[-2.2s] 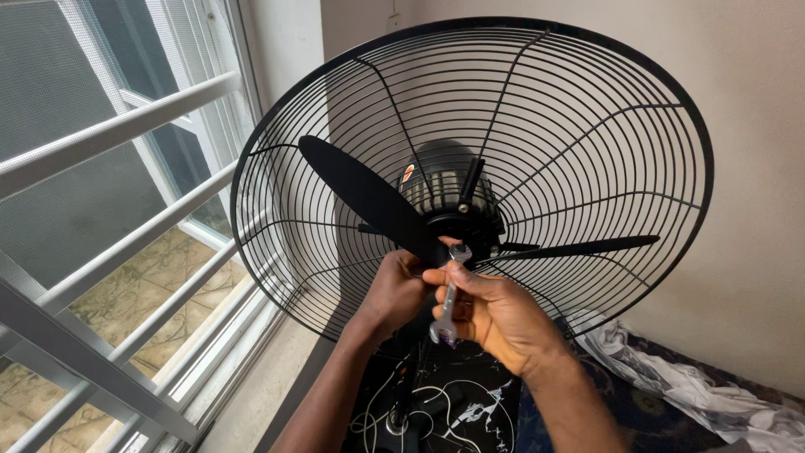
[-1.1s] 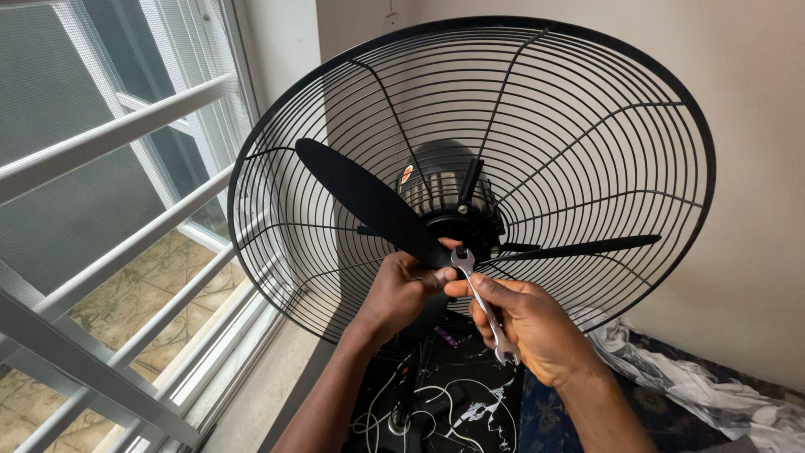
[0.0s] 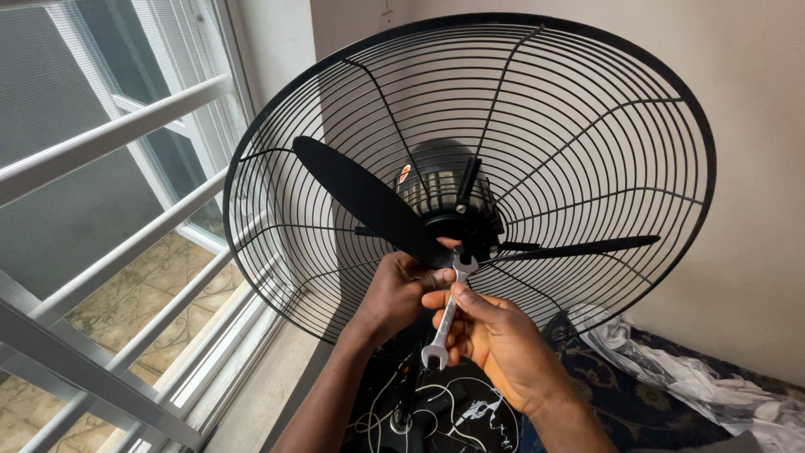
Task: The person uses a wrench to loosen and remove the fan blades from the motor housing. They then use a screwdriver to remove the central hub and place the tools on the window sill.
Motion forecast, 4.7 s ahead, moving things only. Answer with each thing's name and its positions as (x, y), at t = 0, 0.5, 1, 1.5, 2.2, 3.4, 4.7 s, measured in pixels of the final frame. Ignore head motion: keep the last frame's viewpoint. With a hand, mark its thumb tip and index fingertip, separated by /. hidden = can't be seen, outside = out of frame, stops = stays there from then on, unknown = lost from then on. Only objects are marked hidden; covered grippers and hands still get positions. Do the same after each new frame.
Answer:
silver open-ended wrench: (449, 312) (430, 283) (531, 284) (467, 316) (536, 277) (412, 278) (461, 315)
left hand: (454, 270)/(459, 255) (449, 275)/(431, 279) (457, 275)/(461, 253) (455, 273)/(461, 255) (456, 277)/(460, 254) (436, 275)/(436, 294) (450, 274)/(454, 275)
right hand: (464, 284)/(427, 307) (450, 265)/(419, 274) (534, 269)/(501, 277) (472, 288)/(440, 306) (539, 259)/(524, 287) (434, 263)/(411, 269) (464, 289)/(438, 299)

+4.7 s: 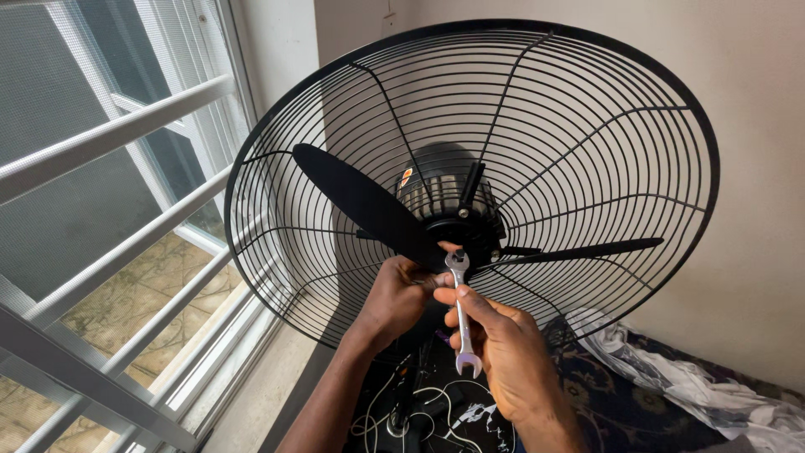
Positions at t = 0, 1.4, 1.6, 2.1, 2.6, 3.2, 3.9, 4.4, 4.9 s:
silver open-ended wrench: (463, 315) (446, 305) (446, 295) (550, 282) (475, 312) (532, 293) (477, 313) (504, 288) (460, 322)
left hand: (452, 274)/(455, 275) (437, 282)/(446, 277) (431, 284)/(446, 276) (455, 275)/(457, 257) (449, 271)/(454, 265) (455, 275)/(454, 270) (453, 274)/(457, 261) (448, 274)/(451, 253) (447, 271)/(451, 251)
right hand: (466, 289)/(439, 299) (462, 277)/(428, 286) (459, 271)/(429, 280) (544, 264)/(515, 269) (475, 281)/(439, 298) (520, 276)/(500, 290) (477, 277)/(443, 308) (489, 259)/(474, 286) (469, 288)/(433, 305)

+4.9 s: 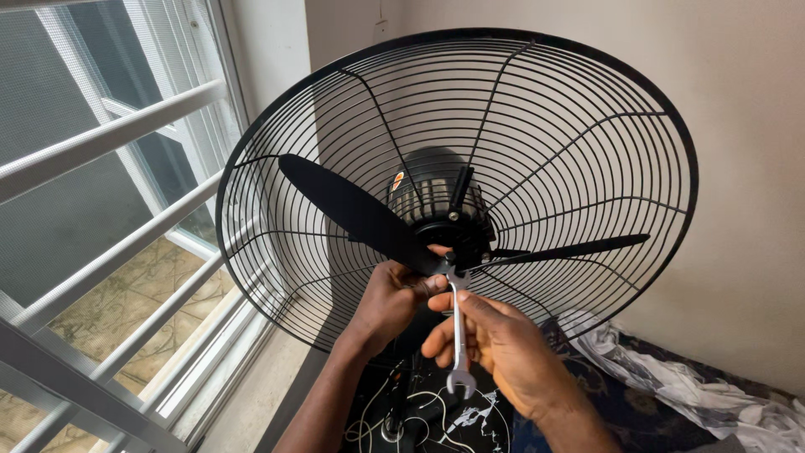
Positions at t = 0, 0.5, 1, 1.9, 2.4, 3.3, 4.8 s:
silver open-ended wrench: (458, 327) (425, 294) (427, 296) (506, 312) (475, 327) (416, 294) (448, 325)
left hand: (445, 277)/(449, 257) (426, 275)/(426, 281) (438, 288)/(428, 290) (448, 278)/(451, 253) (447, 277)/(449, 266) (442, 288)/(437, 299) (443, 283)/(450, 264)
right hand: (467, 293)/(432, 311) (444, 264)/(413, 271) (446, 266)/(417, 274) (502, 268)/(465, 286) (473, 301)/(455, 302) (437, 271)/(427, 277) (458, 284)/(440, 292)

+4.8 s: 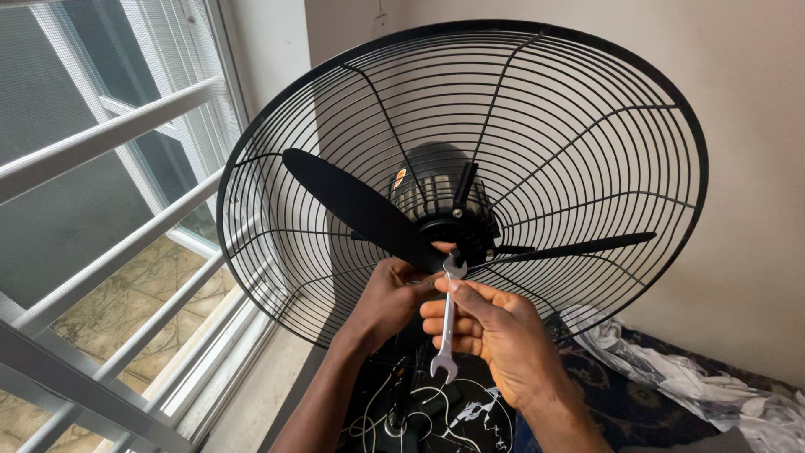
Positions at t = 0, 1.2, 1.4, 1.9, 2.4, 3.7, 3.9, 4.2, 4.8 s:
silver open-ended wrench: (449, 318) (481, 341) (484, 340) (409, 293) (404, 281) (502, 319) (469, 323) (488, 305) (432, 312)
left hand: (443, 277)/(449, 258) (449, 280)/(450, 263) (452, 280)/(453, 257) (439, 280)/(436, 284) (441, 283)/(441, 302) (446, 277)/(443, 277) (443, 275)/(444, 272) (445, 276)/(444, 252) (431, 258)/(427, 265)
right hand: (459, 278)/(441, 286) (483, 284)/(451, 324) (486, 300)/(447, 308) (446, 277)/(428, 280) (442, 270)/(426, 276) (500, 285)/(477, 289) (466, 284)/(448, 292) (474, 284)/(465, 275) (456, 283)/(436, 290)

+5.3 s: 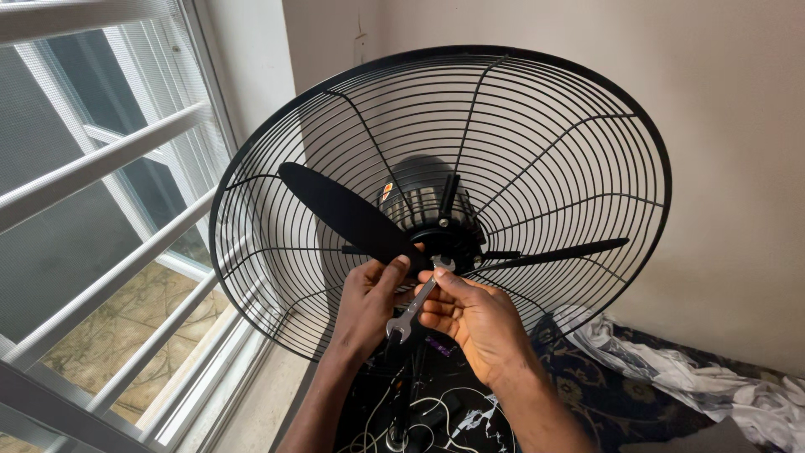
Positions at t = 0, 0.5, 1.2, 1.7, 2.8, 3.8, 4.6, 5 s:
silver open-ended wrench: (421, 299) (507, 295) (447, 313) (484, 299) (412, 303) (483, 304) (467, 261) (452, 260)
left hand: (401, 255)/(404, 286) (399, 257)/(416, 257) (395, 255)/(405, 270) (398, 255)/(407, 275) (398, 257)/(424, 250) (400, 262)/(431, 253) (422, 278)/(421, 262) (426, 278)/(422, 271)
right hand: (444, 270)/(422, 281) (495, 259)/(477, 277) (447, 271)/(420, 292) (467, 269)/(454, 288) (430, 270)/(406, 290) (470, 266)/(455, 303) (439, 259)/(454, 265) (443, 273)/(437, 253)

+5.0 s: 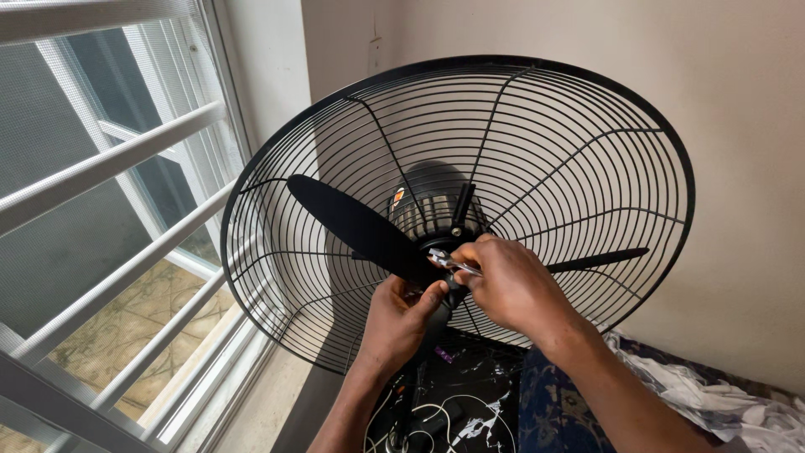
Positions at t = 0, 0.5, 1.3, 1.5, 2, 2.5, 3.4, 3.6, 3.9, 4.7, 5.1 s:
silver open-ended wrench: (470, 269) (467, 267) (468, 270) (472, 269) (470, 269) (467, 264) (475, 260) (481, 253) (445, 288) (279, 416) outside
left hand: (445, 286)/(439, 279) (445, 285)/(440, 272) (443, 284)/(436, 273) (441, 285)/(435, 260) (441, 285)/(434, 260) (442, 285)/(434, 268) (443, 286)/(429, 258) (434, 290)/(415, 264) (364, 297)/(382, 294) (240, 438)/(239, 421) outside
right hand: (461, 282)/(455, 262) (444, 277)/(452, 270) (447, 285)/(447, 251) (445, 278)/(458, 275) (442, 275)/(459, 258) (463, 279)/(459, 261) (466, 268)/(459, 252) (460, 263)/(452, 242) (421, 297)/(419, 284) (243, 414)/(247, 419) outside

